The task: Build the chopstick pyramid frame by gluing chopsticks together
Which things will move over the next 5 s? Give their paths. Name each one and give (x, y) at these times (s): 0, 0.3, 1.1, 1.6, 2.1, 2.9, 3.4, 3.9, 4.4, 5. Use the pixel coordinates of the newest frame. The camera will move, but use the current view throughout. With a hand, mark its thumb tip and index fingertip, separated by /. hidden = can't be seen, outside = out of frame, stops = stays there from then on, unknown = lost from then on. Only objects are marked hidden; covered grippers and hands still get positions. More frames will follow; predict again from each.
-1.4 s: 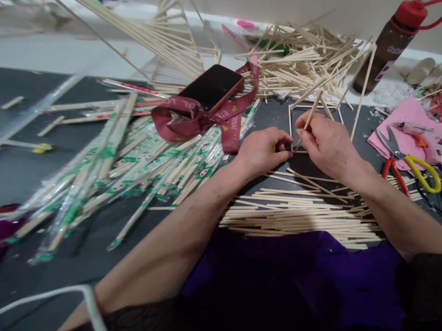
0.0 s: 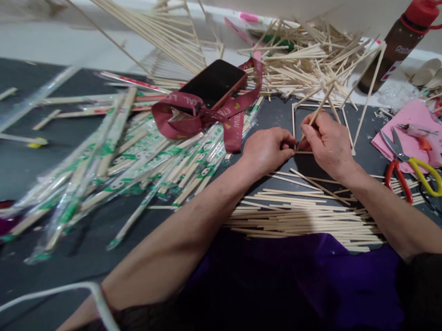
wooden chopstick: (315, 115) (314, 115) (315, 119) (320, 120) (323, 119) (317, 117) (317, 121) (316, 125) stops
right hand: (302, 125)/(301, 131) (300, 125)/(298, 132) (297, 137)/(298, 136) (302, 148)/(299, 150) (300, 149)/(296, 153) (299, 148)/(297, 154) (304, 148)/(297, 152) (302, 151)/(300, 152) stops

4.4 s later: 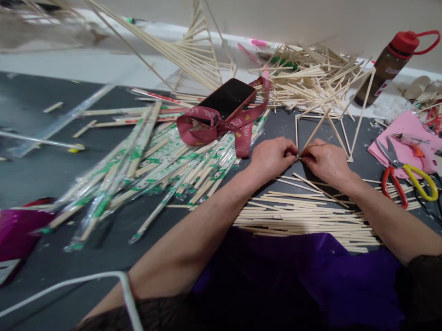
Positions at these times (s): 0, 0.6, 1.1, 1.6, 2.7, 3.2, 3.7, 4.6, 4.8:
wooden chopstick: (315, 131) (313, 132) (313, 134) (315, 135) (315, 135) (315, 135) (307, 134) (323, 139) (325, 139)
chopstick pyramid frame: (328, 124) (329, 123) (328, 124) (334, 132) (349, 133) (349, 133) (331, 134) (345, 127) (347, 126)
left hand: (293, 157)/(296, 153) (294, 156)/(296, 153) (293, 157)/(295, 155) (288, 140)/(282, 147) (291, 143)/(284, 146) unknown
right hand: (304, 156)/(302, 156) (302, 156)/(303, 157) (305, 156)/(307, 158) (348, 131)/(349, 145) (400, 98)/(392, 116) (381, 106)/(373, 125) (361, 117)/(359, 134) (323, 126)/(320, 130) (325, 125)/(322, 130)

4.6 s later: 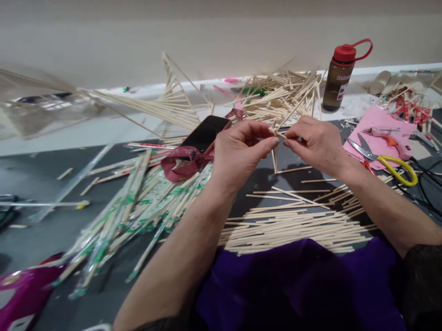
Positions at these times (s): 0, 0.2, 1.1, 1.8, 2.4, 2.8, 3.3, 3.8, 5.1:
left hand: (280, 139)/(274, 134) (281, 136)/(272, 127) (272, 131)/(272, 137) (271, 135)/(269, 141) (270, 135)/(274, 138) (271, 133)/(273, 141) (269, 133)/(268, 142) (274, 133)/(271, 134) (274, 144)/(267, 147)

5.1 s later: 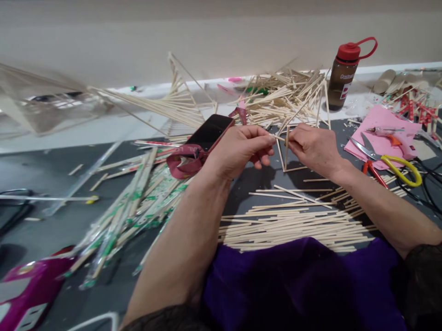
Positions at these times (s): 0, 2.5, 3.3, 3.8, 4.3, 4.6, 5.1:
chopstick pyramid frame: (303, 138) hidden (301, 138) (296, 141) (296, 156) stops
left hand: (277, 143)/(270, 145) (287, 158)/(292, 180) (256, 132)/(254, 123) (284, 146)/(283, 137) (290, 146)/(288, 142) (293, 144)/(289, 143) (295, 144)/(289, 146)
right hand: (289, 140)/(288, 146) (283, 154)/(232, 160) (379, 74)/(376, 48) (288, 110)/(283, 114) (283, 125)/(286, 127) (285, 128)/(284, 134) (281, 125)/(280, 130)

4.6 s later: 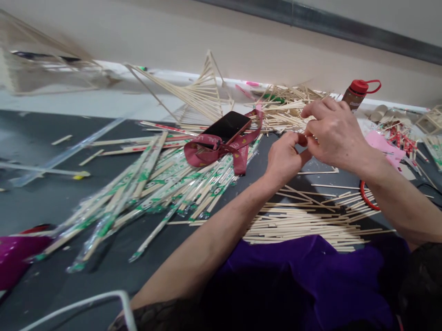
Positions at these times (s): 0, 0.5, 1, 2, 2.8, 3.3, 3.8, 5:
chopstick pyramid frame: (317, 161) (317, 162) (320, 151) (322, 148) (325, 150) stops
left hand: (309, 151)/(307, 149) (311, 151)/(306, 152) (311, 148)/(309, 153) (310, 146)/(306, 135) (309, 144)/(310, 129) (306, 144)/(310, 130) (307, 138)/(307, 132) (307, 134)/(307, 134)
right hand: (309, 136)/(307, 141) (306, 133)/(303, 137) (320, 113)/(313, 117) (308, 148)/(308, 149) (318, 143)/(314, 148) (317, 143)/(313, 149) stops

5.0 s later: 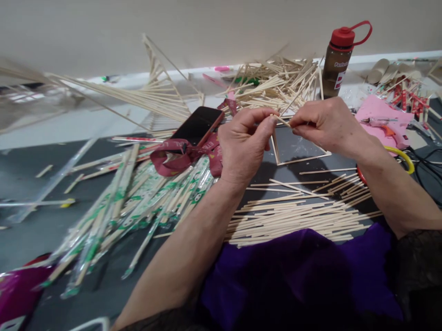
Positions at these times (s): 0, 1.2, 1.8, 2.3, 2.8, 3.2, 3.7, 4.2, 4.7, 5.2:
pink hot glue gun: (384, 124) (384, 124) (384, 124) (384, 124) (401, 109) (416, 95) outside (390, 28) (336, 94) (333, 97)
left hand: (275, 115)/(277, 116) (276, 117)/(278, 117) (274, 119)/(278, 117) (273, 119)/(277, 116) (272, 119)/(277, 117) (273, 119)/(277, 117) (274, 119)/(277, 116) (275, 119)/(279, 116) (277, 122)/(276, 114) (277, 117)/(272, 106)
right hand: (294, 127)/(289, 135) (300, 122)/(295, 130) (333, 81)/(327, 92) (406, 121)/(404, 128) unknown

